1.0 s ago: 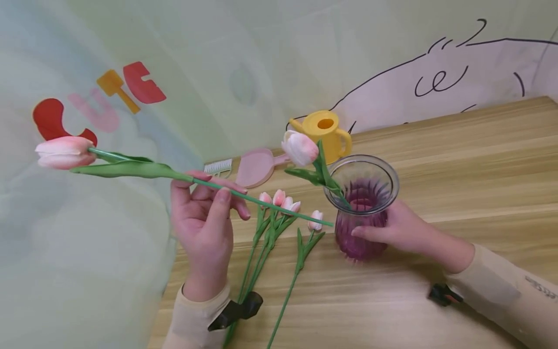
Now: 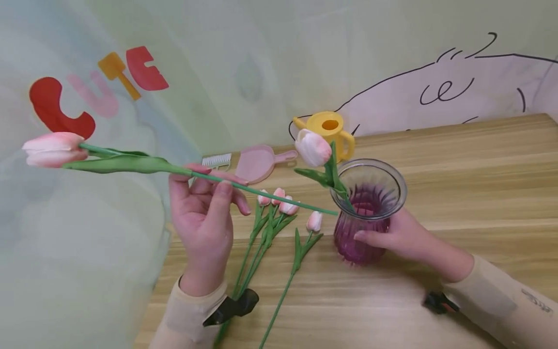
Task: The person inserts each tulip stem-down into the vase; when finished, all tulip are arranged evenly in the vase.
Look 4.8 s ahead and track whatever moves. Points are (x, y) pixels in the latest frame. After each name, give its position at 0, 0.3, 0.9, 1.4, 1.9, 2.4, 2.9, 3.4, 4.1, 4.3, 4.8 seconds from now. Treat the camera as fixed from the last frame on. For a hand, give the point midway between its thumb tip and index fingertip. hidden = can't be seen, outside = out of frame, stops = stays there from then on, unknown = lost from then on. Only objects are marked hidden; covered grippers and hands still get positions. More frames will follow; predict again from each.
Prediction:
pink tulip with green stem: (174, 169) (170, 171) (176, 172) (177, 172) (141, 162) (139, 164) (169, 161) (196, 161) (231, 170) (237, 171) (250, 176)
left hand: (209, 174) (205, 175) (208, 177) (209, 176) (178, 165) (183, 168) (211, 163) (234, 164) (262, 175) (267, 177) (278, 180)
right hand: (344, 213) (344, 213) (344, 219) (346, 215) (350, 210) (342, 206) (343, 201) stops

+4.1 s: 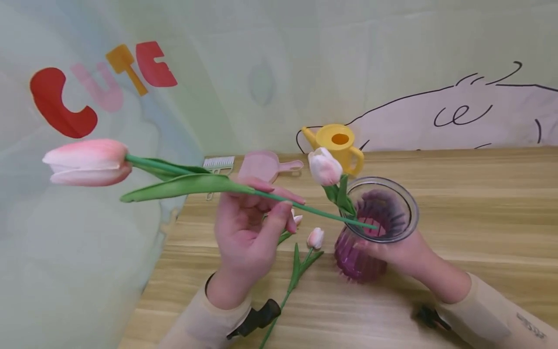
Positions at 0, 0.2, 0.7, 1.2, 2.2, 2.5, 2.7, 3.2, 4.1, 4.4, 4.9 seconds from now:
pink tulip with green stem: (235, 187) (242, 189) (256, 194) (262, 198) (287, 213) (291, 214) (296, 215) (302, 220) (304, 221) (306, 219) (320, 216)
left hand: (268, 195) (274, 197) (285, 202) (295, 205) (313, 215) (317, 218) (323, 220) (326, 221) (323, 222) (327, 220) (337, 222)

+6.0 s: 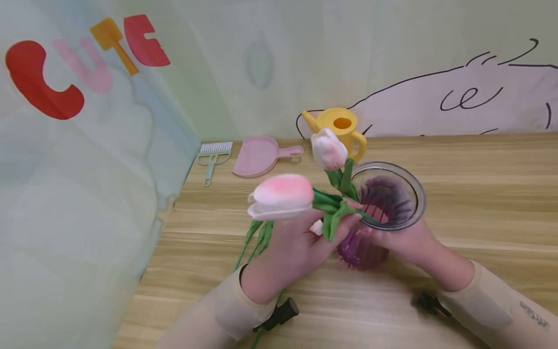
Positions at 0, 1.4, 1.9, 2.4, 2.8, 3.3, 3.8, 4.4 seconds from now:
pink tulip with green stem: (281, 296) (281, 296) (281, 296) (281, 296) (281, 296) (281, 296) (281, 296) (292, 274)
left hand: (347, 212) (324, 211) (300, 235) (283, 258) (279, 267) (280, 273) (280, 278) (277, 281)

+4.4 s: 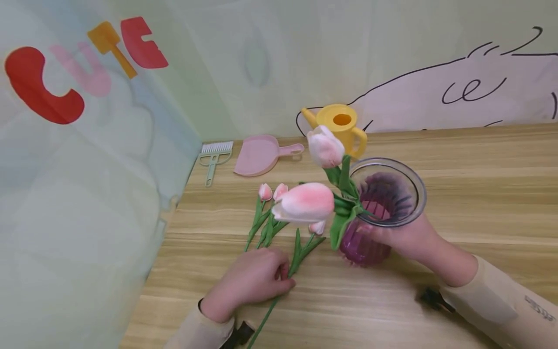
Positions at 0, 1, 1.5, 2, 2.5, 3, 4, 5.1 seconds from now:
pink tulip with green stem: (291, 273) (292, 267) (292, 264) (293, 263) (293, 262) (294, 262) (293, 259) (292, 255)
left hand: (279, 279) (279, 273) (281, 270) (282, 267) (281, 266) (282, 267) (282, 263) (281, 259)

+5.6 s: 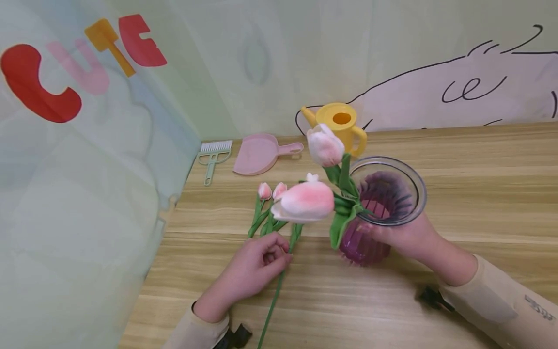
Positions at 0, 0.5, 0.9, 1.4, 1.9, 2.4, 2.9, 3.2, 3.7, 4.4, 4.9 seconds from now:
pink tulip with green stem: (289, 251) (287, 246) (287, 245) (286, 243) (284, 241) (282, 240) (281, 239) (280, 237) (279, 233) (280, 227) (277, 223)
left hand: (280, 255) (277, 250) (278, 249) (277, 247) (275, 245) (273, 244) (272, 243) (272, 241) (269, 239) (271, 233) (269, 230)

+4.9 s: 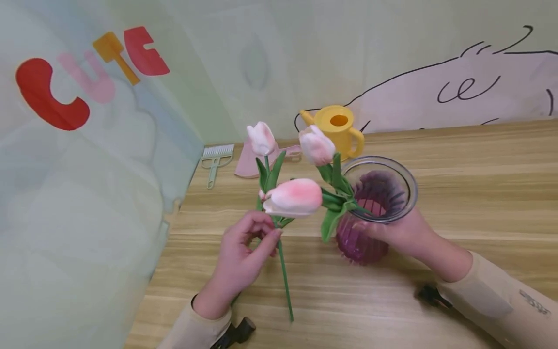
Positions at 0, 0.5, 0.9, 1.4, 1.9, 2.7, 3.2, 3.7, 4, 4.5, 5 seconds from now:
pink tulip with green stem: (276, 222) (268, 214) (263, 207) (259, 205) (256, 205) (239, 196) (234, 193) (224, 190) (216, 186) (198, 187) (181, 184)
left hand: (267, 229) (262, 223) (259, 214) (257, 212) (254, 212) (246, 207) (243, 203) (241, 199) (238, 196) (225, 190) (212, 187)

